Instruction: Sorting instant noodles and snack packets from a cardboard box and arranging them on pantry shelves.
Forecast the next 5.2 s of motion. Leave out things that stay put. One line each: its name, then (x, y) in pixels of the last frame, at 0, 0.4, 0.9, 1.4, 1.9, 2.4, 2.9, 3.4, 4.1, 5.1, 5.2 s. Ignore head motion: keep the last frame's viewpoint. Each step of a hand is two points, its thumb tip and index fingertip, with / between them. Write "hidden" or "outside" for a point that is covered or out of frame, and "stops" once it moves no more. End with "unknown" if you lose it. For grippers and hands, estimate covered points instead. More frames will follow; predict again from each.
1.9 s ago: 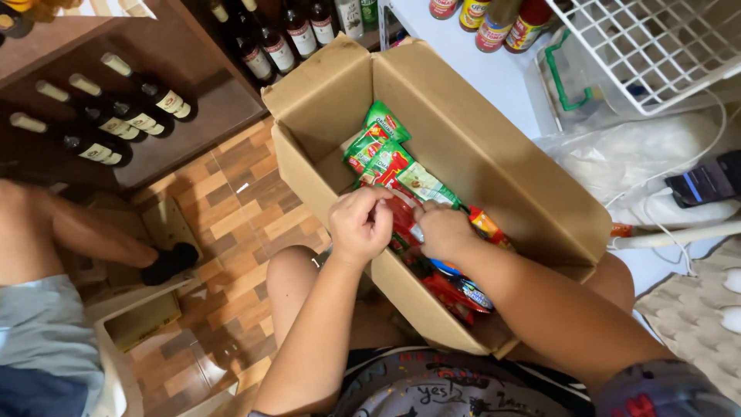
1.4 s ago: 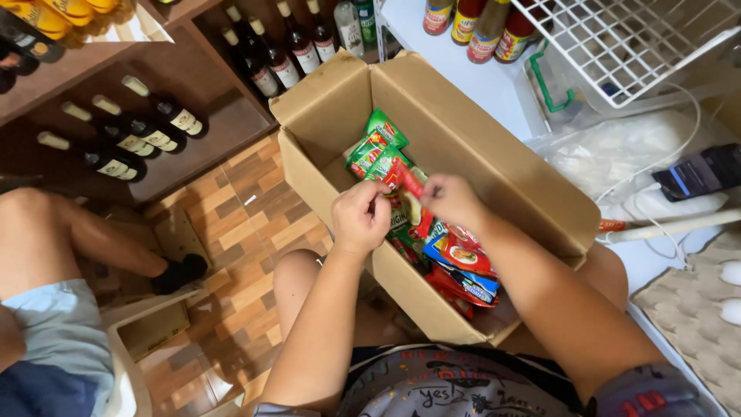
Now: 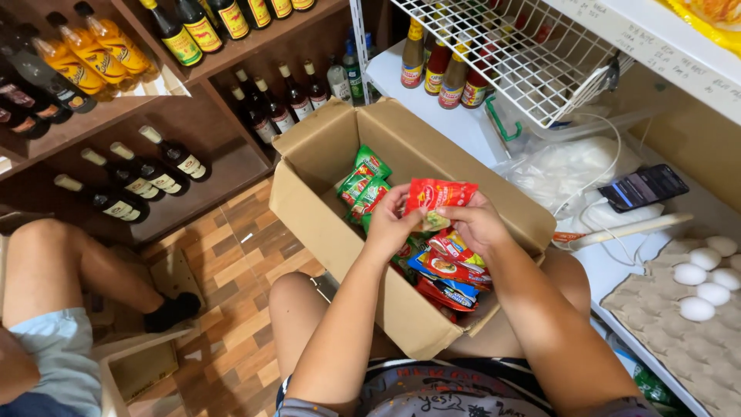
red chicken instant noodle packet: (440, 204) (437, 206) (410, 186) (398, 185) (433, 211) (448, 205) (451, 195) (692, 145) outside outside outside
left hand: (425, 209)/(417, 186) (431, 204)/(419, 182) (405, 189)/(396, 175) (388, 183)/(384, 174) (431, 208)/(425, 190) (434, 223)/(436, 205) (430, 208)/(430, 190) (602, 166)/(610, 120) outside outside outside
right hand: (442, 206)/(440, 183) (447, 193)/(445, 180) (432, 219)/(430, 195) (440, 200)/(438, 201) (452, 188)/(446, 183) (491, 171)/(476, 170) (464, 208)/(469, 184) outside outside outside outside

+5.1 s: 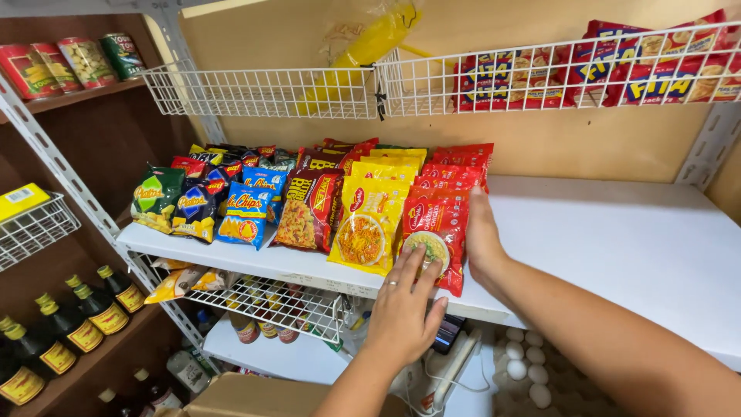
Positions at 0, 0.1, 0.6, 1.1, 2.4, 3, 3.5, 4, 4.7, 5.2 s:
red chicken instant noodle packet: (433, 236) (433, 239) (432, 239) (432, 240) (434, 241) (430, 251) stops
open cardboard box: (272, 401) (272, 401) (272, 401) (272, 401) (272, 401) (272, 401) outside outside outside outside
left hand: (444, 300)/(437, 261) (443, 300)/(436, 261) (443, 300)/(437, 260) (443, 300)/(435, 259) (439, 306)/(429, 274) (421, 331)/(412, 288) outside outside outside outside
right hand: (478, 187)/(449, 187) (496, 170)/(471, 168) (482, 161)/(446, 175) (512, 149)/(503, 161) (513, 142)/(502, 153) (479, 259)/(497, 238) unknown

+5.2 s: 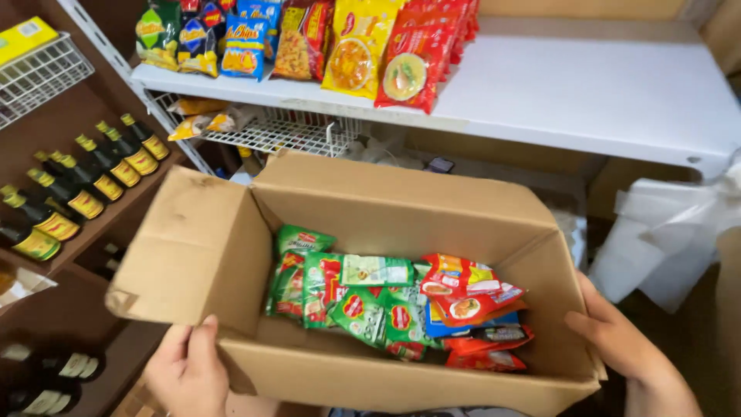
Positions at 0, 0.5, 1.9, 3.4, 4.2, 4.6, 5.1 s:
open cardboard box: (382, 290) (395, 309) (436, 286) (468, 284) (478, 249) (466, 267) (471, 281)
red Crispy Fry packet: (460, 277) (460, 277) (460, 277) (460, 277) (460, 277) (460, 277) (508, 263)
left hand: (212, 326)/(218, 329) (205, 342)/(171, 327) (358, 223)/(362, 178) (341, 203)/(340, 182) (351, 193)/(348, 174) (347, 198)/(343, 176) (344, 200)/(335, 174)
right hand: (568, 322)/(556, 270) (589, 322)/(568, 271) (606, 344)/(607, 290) (658, 327)/(662, 264) (622, 286)/(645, 236) (564, 238)/(572, 189) (521, 291)/(521, 272)

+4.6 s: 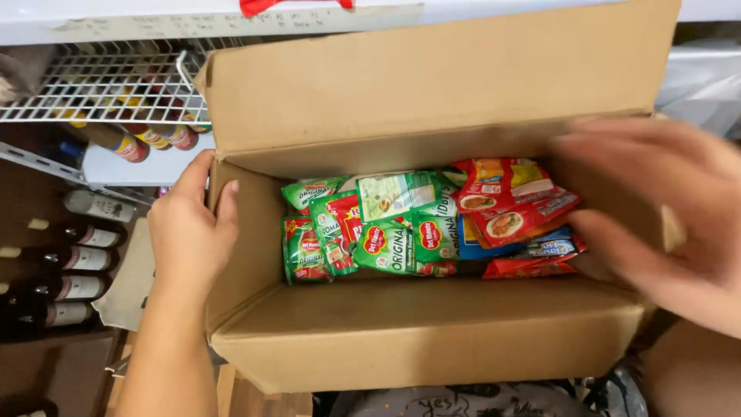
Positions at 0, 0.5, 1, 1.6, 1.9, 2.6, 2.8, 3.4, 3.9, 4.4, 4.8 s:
open cardboard box: (428, 220) (435, 225) (408, 232) stops
red Crispy Fry packet: (501, 182) (475, 195) (485, 176) (468, 127) (485, 150) (422, 168) (425, 174) (442, 160) (436, 150) (431, 147) (427, 145)
left hand: (232, 183)/(210, 150) (233, 179)/(200, 142) (423, 168)/(421, 142) (427, 158)/(421, 118) (427, 141)/(399, 87) (416, 154)/(405, 115) (414, 146)/(402, 117) (409, 148)/(411, 129) (395, 130)/(402, 119) (374, 125)/(394, 124) (371, 126)/(384, 120)
right hand: (596, 195)/(609, 109) (496, 225)/(491, 201) (497, 176)/(491, 168) (526, 82)/(510, 58) (493, 126)/(490, 99) (476, 117)/(465, 101) (464, 139)/(455, 117) (477, 124)/(472, 102) (479, 107)/(461, 92) (495, 85)/(477, 89) (486, 93)/(485, 99)

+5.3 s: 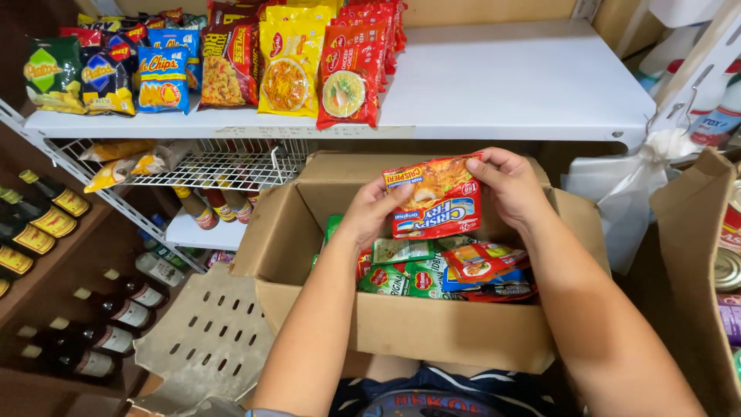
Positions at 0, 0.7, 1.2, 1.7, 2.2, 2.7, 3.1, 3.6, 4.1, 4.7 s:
red Crispy Fry packet: (434, 198) (442, 213) (423, 165) (434, 164) (437, 162) (431, 150) (431, 152) (416, 177) (422, 177) (433, 199)
left hand: (404, 184)/(411, 178) (417, 209)/(421, 199) (400, 187)/(409, 179) (409, 194)/(412, 183) (410, 194)/(414, 180) (393, 181)/(404, 176) (397, 181)/(406, 175) (414, 199)/(412, 181) (399, 181)/(406, 176) (416, 188)/(420, 189)
right hand: (470, 162)/(469, 164) (454, 187)/(447, 179) (457, 177)/(465, 150) (467, 168)/(465, 162) (458, 185)/(452, 173) (492, 149)/(457, 162) (476, 160)/(457, 164) (453, 188)/(446, 173) (461, 170)/(449, 173) (459, 172)/(451, 168)

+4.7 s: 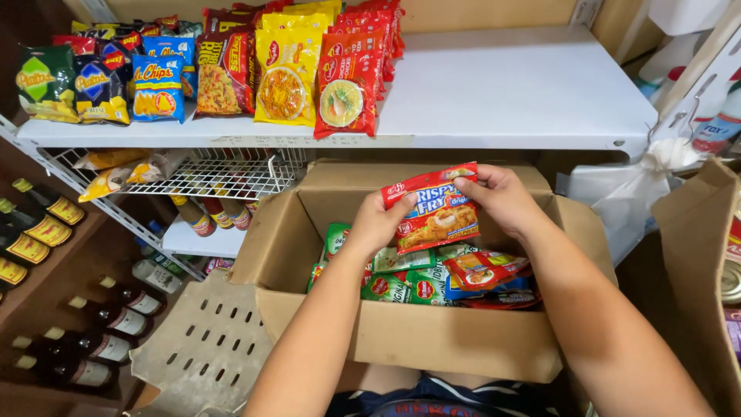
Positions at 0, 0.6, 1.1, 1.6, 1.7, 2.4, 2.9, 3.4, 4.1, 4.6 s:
open cardboard box: (417, 269) (417, 269) (436, 275) (421, 277) (420, 283) stops
red Crispy Fry packet: (432, 208) (473, 228) (485, 215) (473, 229) (468, 226) (446, 195) (433, 171) (446, 179) (452, 98) (458, 69)
left hand: (415, 197)/(419, 198) (447, 230)/(444, 224) (447, 331)/(435, 300) (419, 362)/(429, 341) (417, 363)/(425, 342) (424, 216)/(422, 199) (422, 208)/(414, 178) (427, 208)/(426, 193) (419, 108)/(423, 107) (478, 109)/(457, 76)
right hand: (458, 180)/(450, 177) (486, 191)/(478, 188) (506, 189)/(501, 187) (489, 206)/(485, 207) (487, 203)/(482, 203) (477, 166)/(467, 159) (460, 196)/(455, 178) (460, 192)/(456, 181) (484, 86)/(472, 86) (485, 56)/(504, 34)

